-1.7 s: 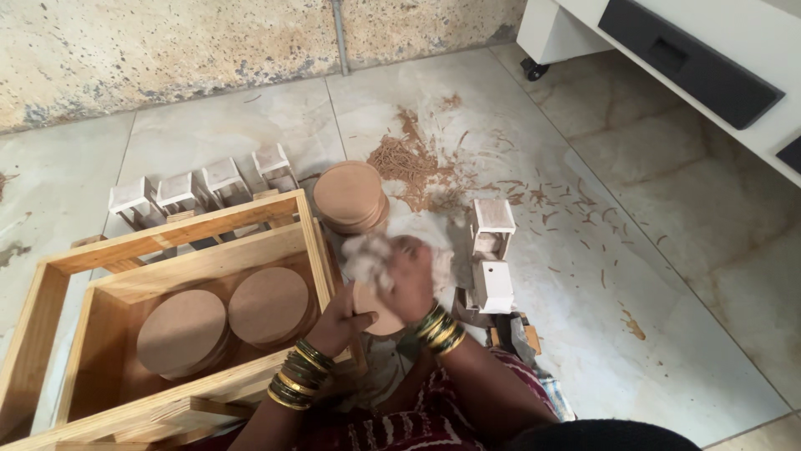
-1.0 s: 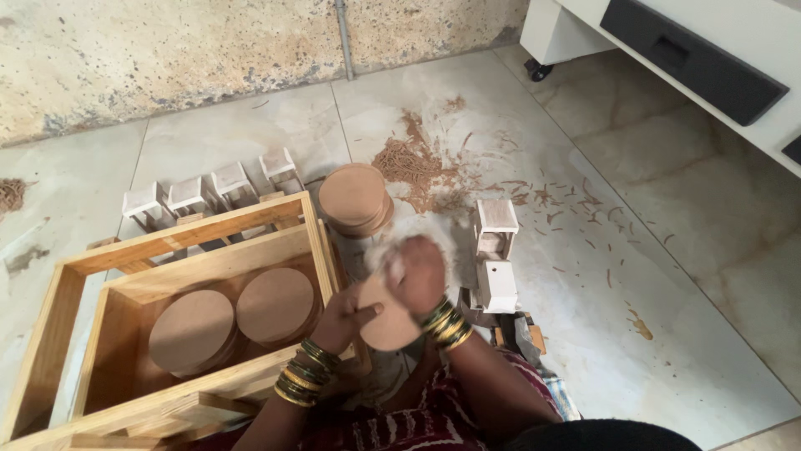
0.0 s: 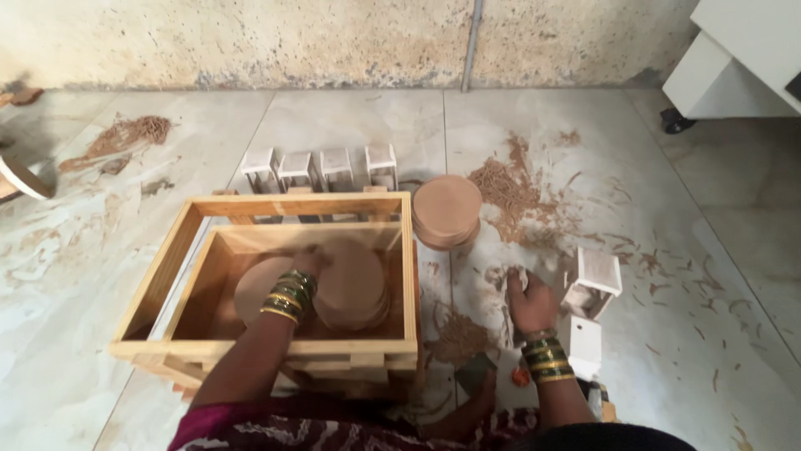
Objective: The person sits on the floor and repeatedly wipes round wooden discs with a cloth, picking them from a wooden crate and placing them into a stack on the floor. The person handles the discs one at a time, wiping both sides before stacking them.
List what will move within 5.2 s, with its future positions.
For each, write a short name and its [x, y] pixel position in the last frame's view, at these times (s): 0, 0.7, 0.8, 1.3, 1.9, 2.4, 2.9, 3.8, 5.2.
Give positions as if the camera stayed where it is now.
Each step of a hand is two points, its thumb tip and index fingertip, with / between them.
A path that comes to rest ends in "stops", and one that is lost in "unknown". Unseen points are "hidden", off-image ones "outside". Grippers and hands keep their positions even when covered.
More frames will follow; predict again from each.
off-white wiping cloth: [503, 296] [484, 290] [484, 291] [484, 288] [486, 287] [485, 287] [472, 294] [440, 211] [476, 321]
round wooden disc: [347, 274] [350, 288] stops
round wooden disc: [447, 204] [447, 204] [447, 204] [447, 204] [447, 204] [447, 204] [447, 204] [448, 196] [467, 302]
left hand: [335, 251]/[328, 244] [353, 287]/[334, 248] [356, 298]/[333, 253] [354, 283]/[341, 247] [372, 322]/[378, 264] [369, 323]/[372, 262] [401, 337]/[397, 291] [389, 358]/[379, 326] [448, 303]/[463, 311]
right hand: [511, 271]/[518, 274] [487, 271]/[496, 273] [487, 272]/[496, 273] [487, 272]/[496, 272] [489, 270]/[497, 274] [487, 273]/[495, 276] [462, 298]/[474, 295] [441, 213]/[440, 200] [473, 294]/[479, 260]

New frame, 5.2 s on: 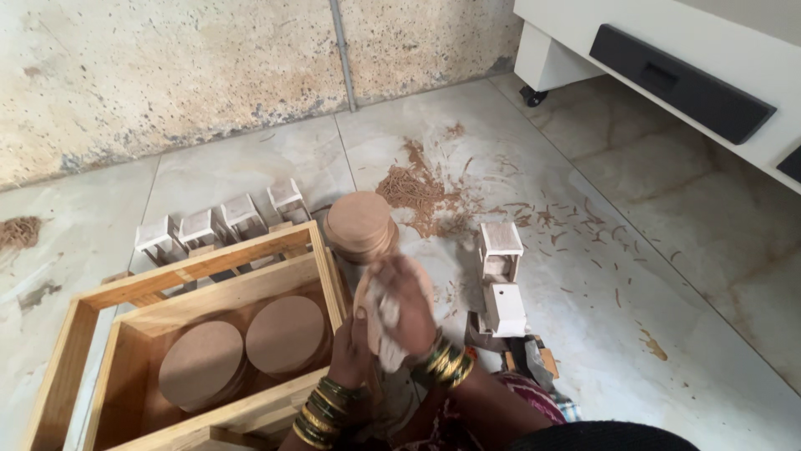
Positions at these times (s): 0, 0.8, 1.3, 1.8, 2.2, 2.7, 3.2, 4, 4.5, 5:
off-white wiping cloth: [387, 319] [422, 277] [444, 299] [437, 288] [410, 275] [378, 316] [437, 275] [430, 281] [453, 248] [439, 274]
round wooden disc: [393, 304] [387, 306] [385, 300] [376, 294] [387, 310] [398, 338] [399, 319] [400, 332] [370, 305] [223, 290]
left hand: [361, 311]/[380, 314] [346, 313]/[366, 307] [336, 292]/[375, 294] [352, 319]/[352, 293] [378, 339]/[376, 298] [394, 339]/[394, 327] [389, 337]/[393, 317] [393, 334]/[393, 321] [345, 313]/[347, 297] [180, 282]/[177, 271]
right hand: [379, 296]/[373, 265] [418, 262]/[423, 275] [438, 301]/[431, 290] [422, 282]/[409, 259] [410, 271]/[414, 247] [371, 328]/[372, 299] [434, 255]/[432, 255] [421, 270]/[426, 258] [442, 258]/[453, 252] [441, 246]/[434, 249]

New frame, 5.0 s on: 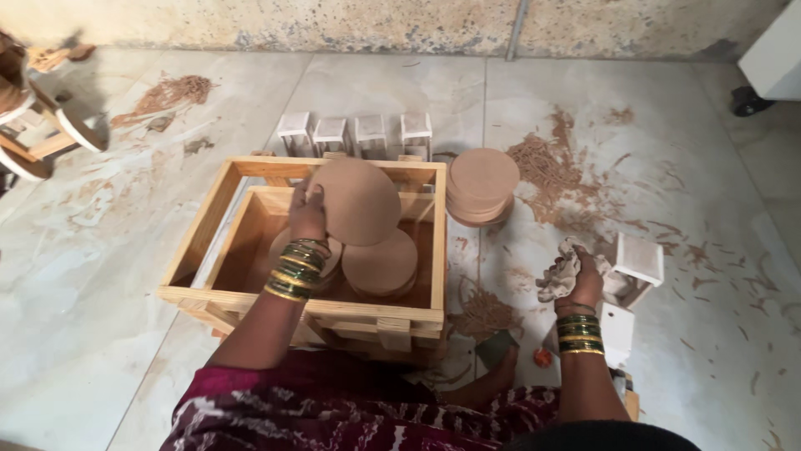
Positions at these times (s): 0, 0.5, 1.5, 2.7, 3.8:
off-white wiping cloth: [564, 271] [556, 270] [546, 271] stops
round wooden disc: [353, 200] [368, 228] [375, 254] stops
left hand: [321, 179]/[319, 167] [336, 204]/[339, 204] [352, 260]/[357, 249] [384, 274]/[361, 239] [388, 232]/[381, 204]
right hand: [581, 242]/[570, 242] [571, 244]/[560, 243] [564, 243]/[553, 239] stops

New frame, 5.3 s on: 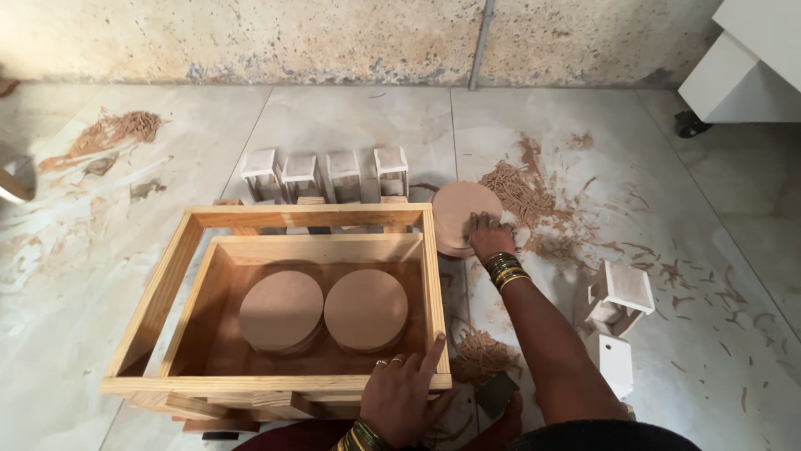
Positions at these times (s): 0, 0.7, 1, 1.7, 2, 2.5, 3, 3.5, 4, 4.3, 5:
off-white wiping cloth: [481, 228] [532, 238] [584, 351] [551, 320] [508, 344] [543, 342] [570, 331] [562, 313] [617, 371] [588, 373] [516, 343]
round wooden disc: [467, 210] [499, 223] [542, 293] [502, 332] [530, 354] [524, 388] [524, 354] [528, 361] [541, 361] [529, 344] [538, 336]
left hand: [454, 393]/[437, 332] [454, 397]/[436, 337] [462, 406]/[437, 336] [466, 326]/[471, 323] [481, 337]/[487, 324] [511, 382]/[509, 362] [502, 356]/[493, 322] [489, 340]/[491, 320] [458, 330]/[473, 298] [455, 335]/[446, 292] [487, 349]/[492, 317]
right hand: [476, 226]/[472, 203] [522, 243]/[533, 223] [586, 314]/[578, 316] [558, 312]/[547, 287] [499, 339]/[501, 308] [540, 329]/[542, 321] [567, 311]/[579, 298] [550, 307]/[572, 288] [581, 373]/[592, 344] [582, 380]/[583, 364] [502, 355]/[509, 318]

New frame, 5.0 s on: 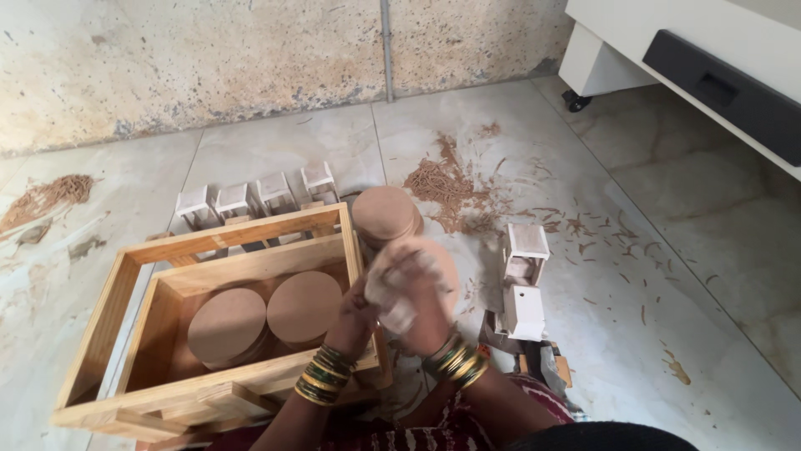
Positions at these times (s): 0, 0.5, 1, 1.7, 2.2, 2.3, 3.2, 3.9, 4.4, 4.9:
off-white wiping cloth: [396, 288] [452, 258] [435, 262] [436, 265] [426, 270] [424, 272] [423, 274] [422, 276] [423, 278] [429, 277]
round wooden disc: [414, 281] [417, 299] [406, 303] [206, 295] [213, 322] [214, 323] [227, 323] stops
left hand: [383, 302]/[383, 276] [399, 318]/[401, 281] [388, 309]/[392, 287] [173, 266]/[161, 261] [180, 300]/[155, 311] [193, 298]/[170, 312] [214, 314]/[203, 300] [226, 310]/[220, 302] [209, 299]/[197, 284] [306, 352]/[300, 318]
right hand: [388, 301]/[385, 269] [449, 252]/[448, 244] [433, 262]/[436, 245] [432, 253]/[434, 253] [422, 262]/[423, 260] [420, 262]/[421, 260] [418, 265]/[418, 264] [418, 267]/[419, 266] [417, 267]/[418, 265] [423, 265]/[430, 269]

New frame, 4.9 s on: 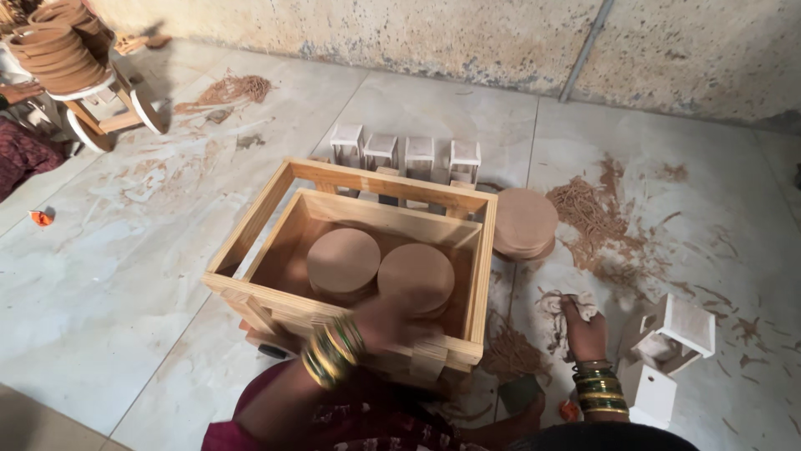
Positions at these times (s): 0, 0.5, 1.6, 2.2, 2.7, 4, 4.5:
off-white wiping cloth: [562, 313] [513, 316] [515, 223] [608, 325] [604, 368] [584, 308] [661, 346]
round wooden disc: [524, 217] [524, 217] [523, 215] [580, 281] [535, 352] [559, 346] [565, 322]
left hand: [428, 336]/[431, 298] [457, 352]/[440, 315] [454, 347]/[438, 312] [454, 355]/[437, 323] [545, 344]/[547, 337] [537, 307]/[544, 315] [528, 297]/[548, 299]
right hand: [563, 298]/[565, 305] [507, 322]/[514, 308] [516, 230]/[509, 212] [626, 301]/[619, 301] [602, 346]/[606, 334] [563, 327]/[593, 291] [636, 334]/[654, 320]

